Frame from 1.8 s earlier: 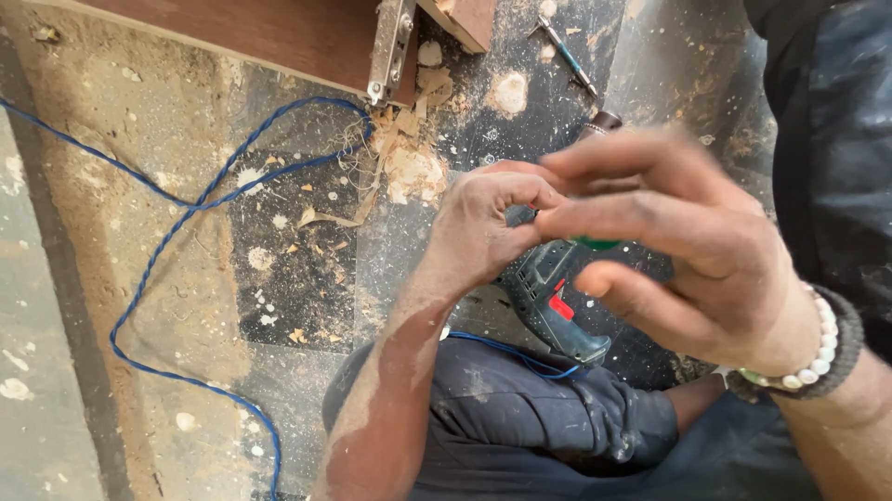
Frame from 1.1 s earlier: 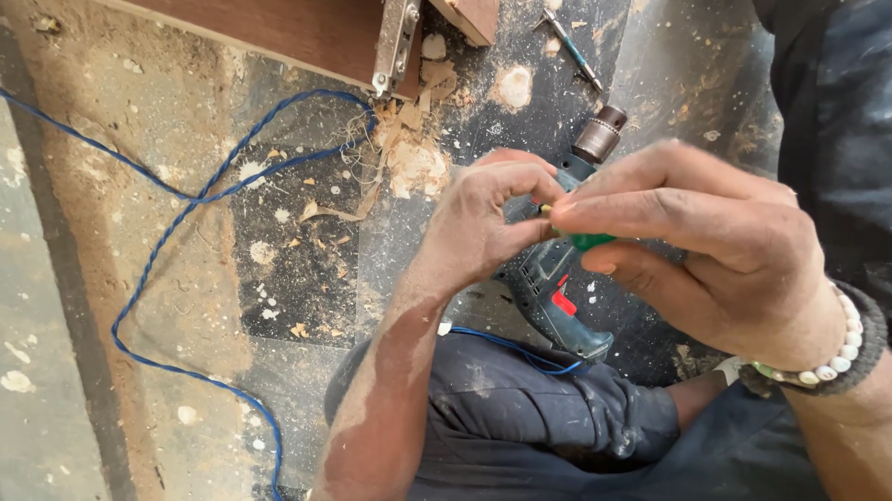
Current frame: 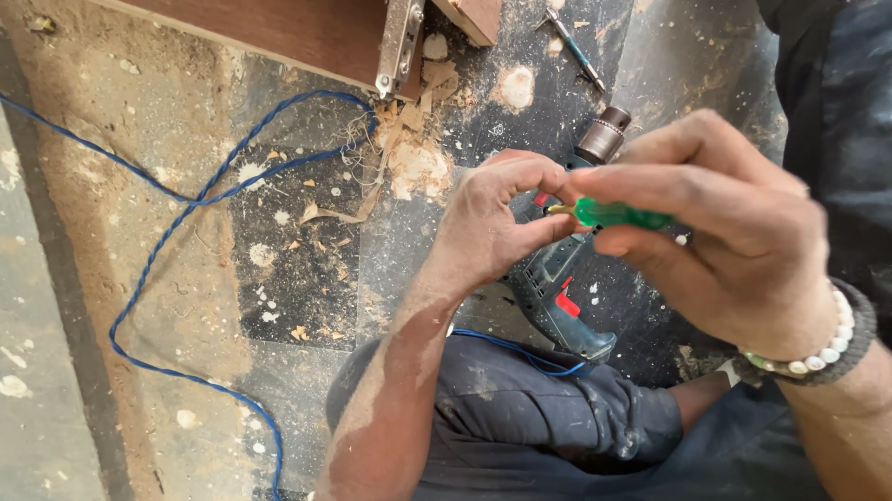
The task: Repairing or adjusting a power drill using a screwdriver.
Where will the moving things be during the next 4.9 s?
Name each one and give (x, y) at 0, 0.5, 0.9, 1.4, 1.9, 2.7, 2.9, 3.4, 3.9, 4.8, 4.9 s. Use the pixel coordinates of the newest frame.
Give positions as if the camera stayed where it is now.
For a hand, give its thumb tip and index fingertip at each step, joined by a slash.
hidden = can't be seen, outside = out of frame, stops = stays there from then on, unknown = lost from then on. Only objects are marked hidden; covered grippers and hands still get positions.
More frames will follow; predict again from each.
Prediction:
green-handled screwdriver with yellow shaft: (591, 212) (703, 194) (765, 188) (784, 174) (735, 192) (709, 205) (679, 237) (673, 251) (692, 232) (711, 253) (719, 253)
left hand: (579, 225)/(569, 200) (546, 207)/(548, 173) (609, 245)/(623, 182) (557, 182)/(559, 173) (525, 178)/(524, 169) (599, 202)/(609, 185) (595, 206)/(609, 188) (599, 232)/(627, 211) (614, 227)/(619, 206) (601, 228)/(606, 201) (598, 224)/(605, 200)
right hand: (595, 239)/(595, 178) (796, 202)/(802, 127) outside (891, 155)/outside (780, 186)/(812, 140) (735, 210)/(803, 171) (676, 273)/(739, 236) (669, 278)/(700, 236) (719, 257)/(739, 207) (718, 274)/(723, 226) (756, 279)/(737, 249)

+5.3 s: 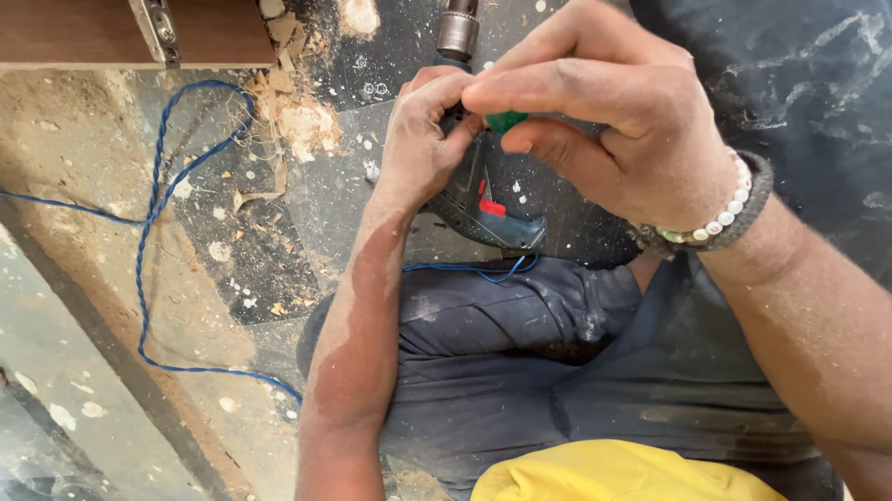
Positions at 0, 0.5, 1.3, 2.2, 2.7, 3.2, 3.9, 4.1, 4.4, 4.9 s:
dark teal power drill: (461, 167) (462, 161) (425, 141) (415, 148) (405, 167) (423, 189) (461, 198) (459, 190) (451, 194) (418, 196)
green-handled screwdriver with yellow shaft: (502, 120) (528, 82) hidden (541, 138) stops
left hand: (479, 118)/(488, 91) (494, 114)/(470, 56) (442, 148)/(397, 131) (353, 126)/(415, 105) (320, 129)/(401, 107) (355, 139)/(416, 122) (358, 109)/(447, 119) (393, 154)/(455, 120) (441, 221)/(429, 148) (414, 207)/(415, 150)
right hand: (502, 149)/(484, 94) (546, 89)/(533, 55) (447, 155)/(459, 105) (407, 211)/(439, 130) (473, 274)/(468, 196) (474, 293)/(441, 245) (537, 237)/(460, 230) (579, 180)/(479, 208) (473, 290)/(497, 200) (425, 278)/(450, 194)

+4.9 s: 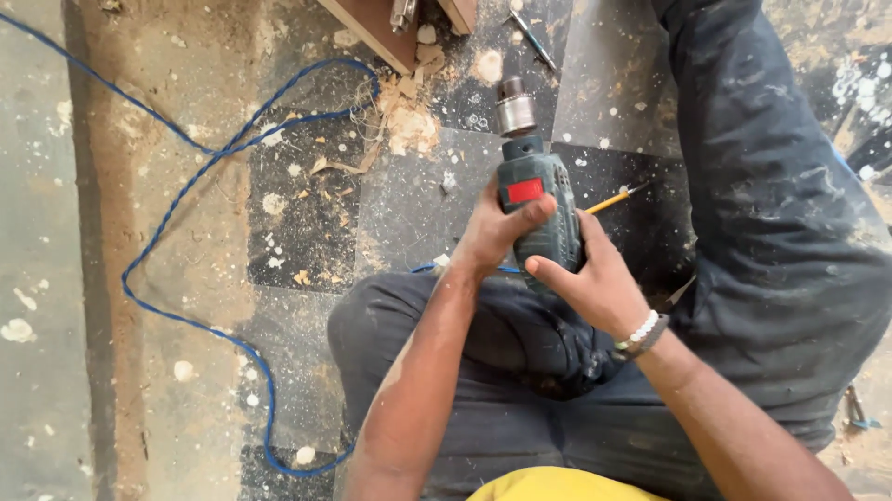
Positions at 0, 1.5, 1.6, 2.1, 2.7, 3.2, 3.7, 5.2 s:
dark teal power drill: (538, 203) (537, 213) (537, 211) (538, 211) (547, 217) (554, 214) stops
green-handled screwdriver with yellow shaft: (591, 210) (655, 153) (654, 155) (648, 154) (633, 164) (640, 167) (639, 169) (614, 177)
left hand: (549, 205)/(538, 171) (555, 176)/(529, 145) (554, 175)/(526, 141) (553, 175)/(519, 138) (567, 180)/(594, 155) (592, 188)/(590, 177) (587, 184)/(591, 172) (581, 192)/(576, 174)
right hand: (527, 269)/(558, 212) (633, 157)/(643, 136) (628, 161)/(640, 140) (624, 160)/(635, 141) (613, 170)/(625, 152) (624, 171)/(627, 141) (624, 171)/(625, 137) (595, 185)/(604, 155)

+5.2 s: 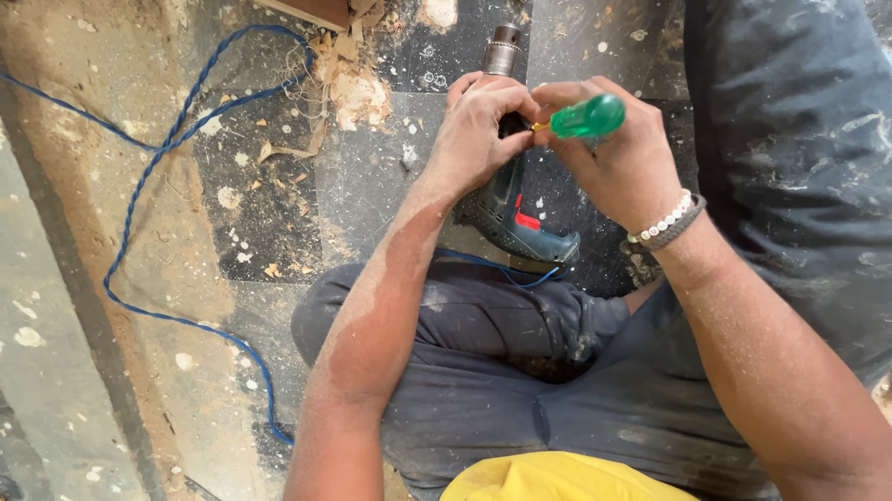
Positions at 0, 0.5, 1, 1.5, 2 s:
dark teal power drill: (500, 175) (494, 171) (503, 164) (500, 162) (508, 158)
green-handled screwdriver with yellow shaft: (569, 122) (621, 104) (561, 98) (571, 88) (571, 88)
left hand: (540, 141)/(531, 119) (497, 110)/(464, 53) (529, 168)/(466, 94) (525, 170)/(464, 96) (519, 153)/(464, 103)
right hand: (539, 138)/(543, 99) (591, 133)/(578, 88) (565, 127)/(578, 99) (526, 145)/(532, 145) (510, 146)/(509, 145)

